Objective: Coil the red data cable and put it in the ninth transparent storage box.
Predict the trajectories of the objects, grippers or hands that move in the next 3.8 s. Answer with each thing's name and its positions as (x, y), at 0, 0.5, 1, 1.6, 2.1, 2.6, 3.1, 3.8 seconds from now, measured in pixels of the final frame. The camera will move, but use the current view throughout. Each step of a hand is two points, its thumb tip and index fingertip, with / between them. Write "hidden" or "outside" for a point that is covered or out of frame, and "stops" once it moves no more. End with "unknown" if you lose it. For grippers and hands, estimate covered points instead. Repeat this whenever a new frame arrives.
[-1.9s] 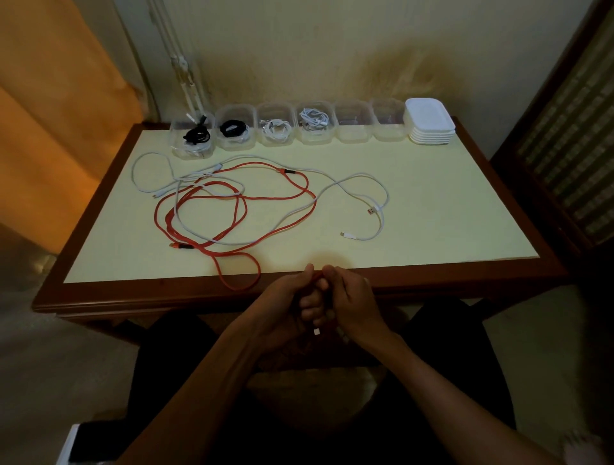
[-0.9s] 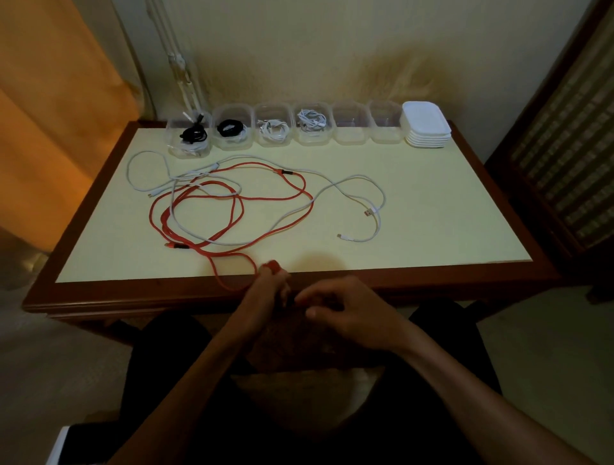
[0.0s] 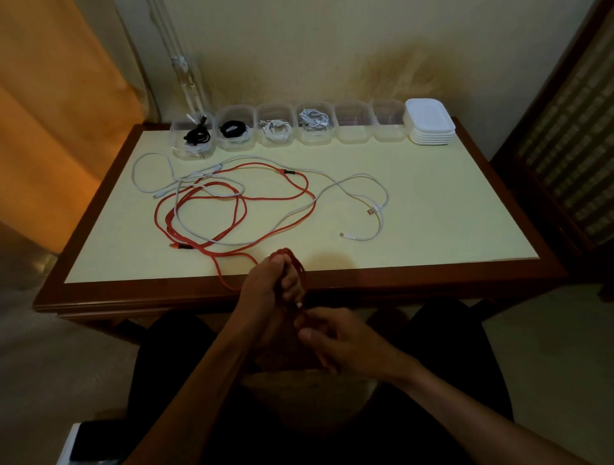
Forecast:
red data cable: (293, 273) (309, 292) (286, 268) (311, 312) (327, 309) (300, 273) (273, 258) (306, 303)
left hand: (283, 256)/(294, 272) (309, 284)/(322, 304) (256, 248)/(268, 256) (317, 298)/(327, 312) (320, 283)/(330, 313) (267, 247)/(283, 261) (279, 257)/(288, 258) (308, 282)/(320, 295)
right hand: (300, 331)/(294, 332) (323, 255)/(325, 266) (310, 308)/(298, 309) (300, 284)/(310, 294) (338, 246)/(345, 276) (330, 275)/(326, 288) (294, 324)/(291, 326) (316, 269)/(317, 268)

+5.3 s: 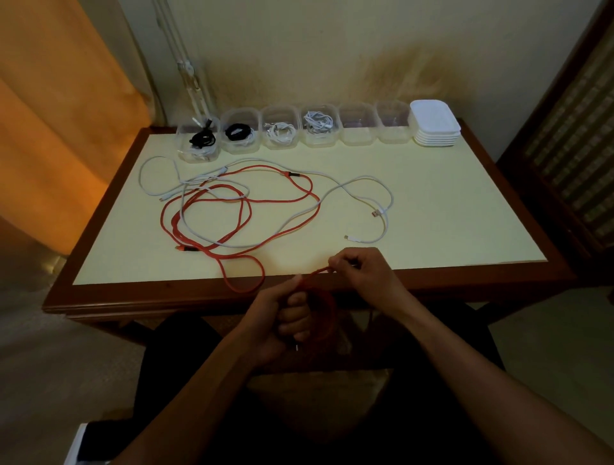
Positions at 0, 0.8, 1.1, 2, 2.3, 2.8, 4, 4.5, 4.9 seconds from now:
red data cable: (319, 307) (303, 287) (310, 276) (307, 278) (292, 261) (310, 275) (325, 282) (328, 285) (327, 273)
left hand: (301, 276)/(294, 302) (297, 264)/(314, 287) (286, 256)/(293, 271) (291, 248)/(293, 284) (266, 241)/(279, 244) (294, 240)/(293, 269) (309, 254)/(313, 281) (316, 257)/(325, 273) (307, 247)/(314, 261)
right hand: (330, 259)/(327, 271) (308, 260)/(318, 260) (325, 253)/(314, 252) (322, 244)/(326, 258) (322, 276)/(310, 282) (317, 238)/(305, 262) (333, 269)/(319, 271) (327, 294)/(316, 259) (338, 255)/(339, 259)

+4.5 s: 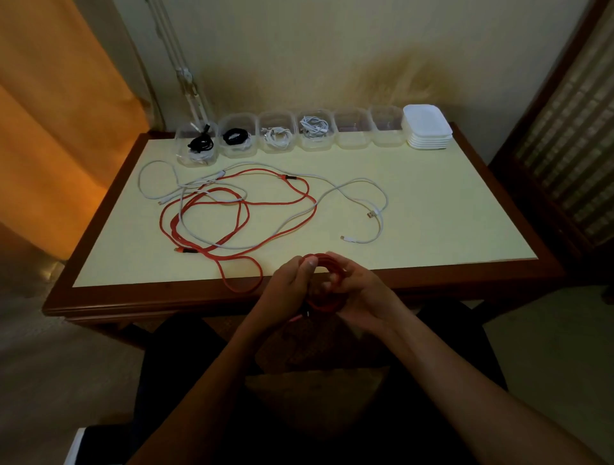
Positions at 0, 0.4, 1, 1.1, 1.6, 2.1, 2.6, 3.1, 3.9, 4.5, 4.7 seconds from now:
red data cable: (324, 283) (324, 271) (316, 268) (319, 266) (296, 259) (291, 260) (297, 263) (309, 274) (331, 287) (352, 278) (368, 279)
left hand: (313, 256)/(322, 271) (304, 246)/(311, 260) (305, 249)/(296, 253) (307, 248)/(297, 255) (278, 244)/(275, 252) (273, 243)/(270, 244) (283, 244)/(280, 244) (295, 249)/(297, 279) (326, 260)/(301, 269) (300, 265)/(308, 266) (262, 255)/(277, 260)
right hand: (324, 291)/(312, 258) (334, 253)/(335, 258) (342, 251)/(354, 270) (347, 247)/(360, 265) (378, 243)/(375, 260) (321, 274)/(320, 260) (306, 284)/(305, 280) (330, 273)/(323, 271) (334, 268)/(321, 266) (370, 272)/(359, 271) (386, 274)/(377, 274)

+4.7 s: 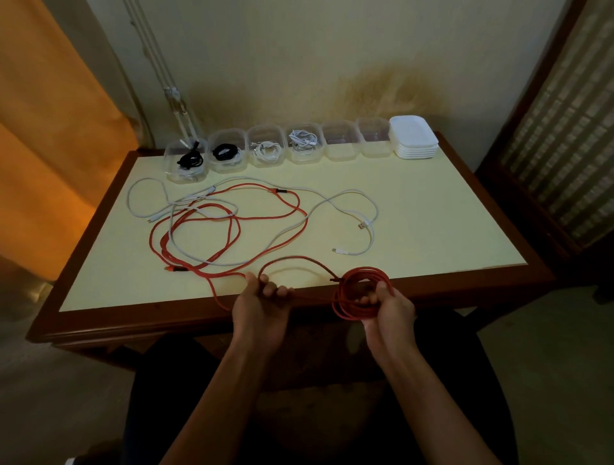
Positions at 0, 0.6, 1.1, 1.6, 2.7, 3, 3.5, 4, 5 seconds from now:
red data cable: (360, 292) (368, 269) (350, 278) (336, 290) (309, 291) (291, 304) (299, 302) (287, 314) (307, 328)
left hand: (253, 272)/(268, 277) (279, 307)/(281, 312) (315, 296)/(324, 293) (300, 301)/(311, 301) (291, 297)/(305, 299) (272, 296)/(288, 297) (298, 300)/(306, 299) (275, 291)/(281, 301) (299, 298)/(308, 293)
right hand: (379, 286)/(369, 286) (386, 261)/(382, 261) (371, 266)/(363, 267) (355, 282)/(347, 282) (323, 284)/(309, 287) (310, 292)/(317, 270) (307, 329)/(307, 330) (338, 289)/(337, 302) (312, 297)/(293, 312)

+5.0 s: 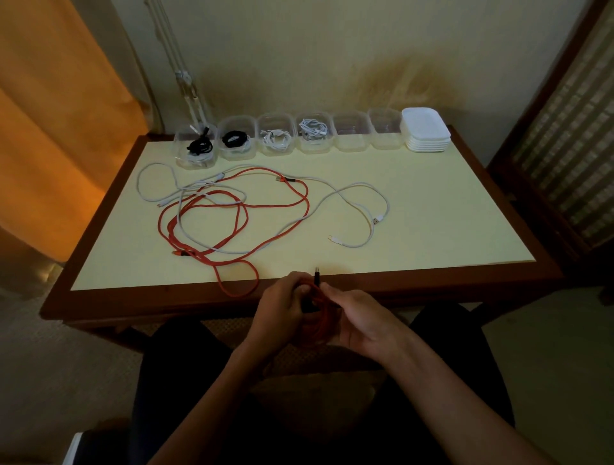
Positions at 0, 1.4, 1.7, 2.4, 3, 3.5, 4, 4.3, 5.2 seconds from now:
red data cable: (314, 314) (356, 263) (347, 262) (328, 305) (323, 296) (324, 288) (309, 292) (292, 283) (319, 204)
left hand: (306, 286)/(316, 281) (283, 281)/(297, 279) (303, 315)/(314, 312) (300, 279)/(329, 287) (319, 278)/(327, 283) (325, 289)/(315, 258) (308, 293)/(307, 263) (294, 289)/(294, 278) (298, 182)/(309, 194)
right hand: (320, 284)/(301, 298) (374, 258)/(361, 250) (370, 244)/(351, 246) (345, 286)/(332, 287) (333, 287)/(336, 281) (357, 282)/(352, 264) (332, 269)/(331, 261) (355, 227)/(354, 227) (351, 198)/(350, 216)

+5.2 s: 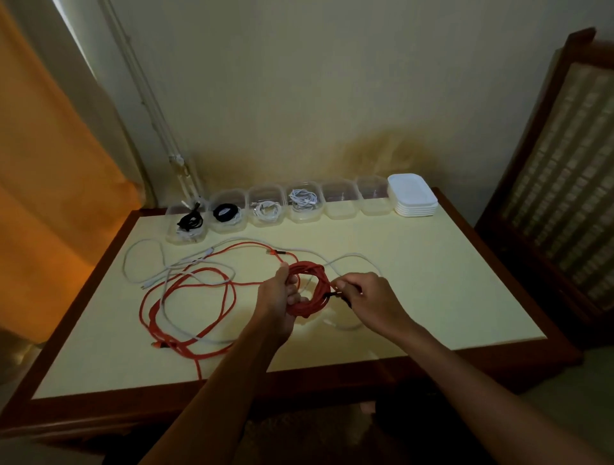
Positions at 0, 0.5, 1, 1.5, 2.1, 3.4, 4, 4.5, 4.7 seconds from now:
red data cable: (307, 289) (340, 249) (344, 180) (336, 193) (336, 193) (336, 198) (339, 198) stops
left hand: (285, 265)/(296, 279) (324, 227)/(337, 245) (324, 244)/(315, 241) (323, 242)/(314, 240) (322, 240)/(314, 240) (322, 242)/(315, 240) (322, 243)/(314, 240) (297, 228)/(304, 230) (264, 267)/(273, 265)
right hand: (340, 281)/(341, 300) (346, 234)/(344, 252) (347, 175)/(354, 178) (343, 187)/(351, 186) (344, 188)/(347, 185) (340, 195)/(341, 196) (341, 194)/(344, 197) (321, 264)/(322, 261) (294, 280)/(292, 276)

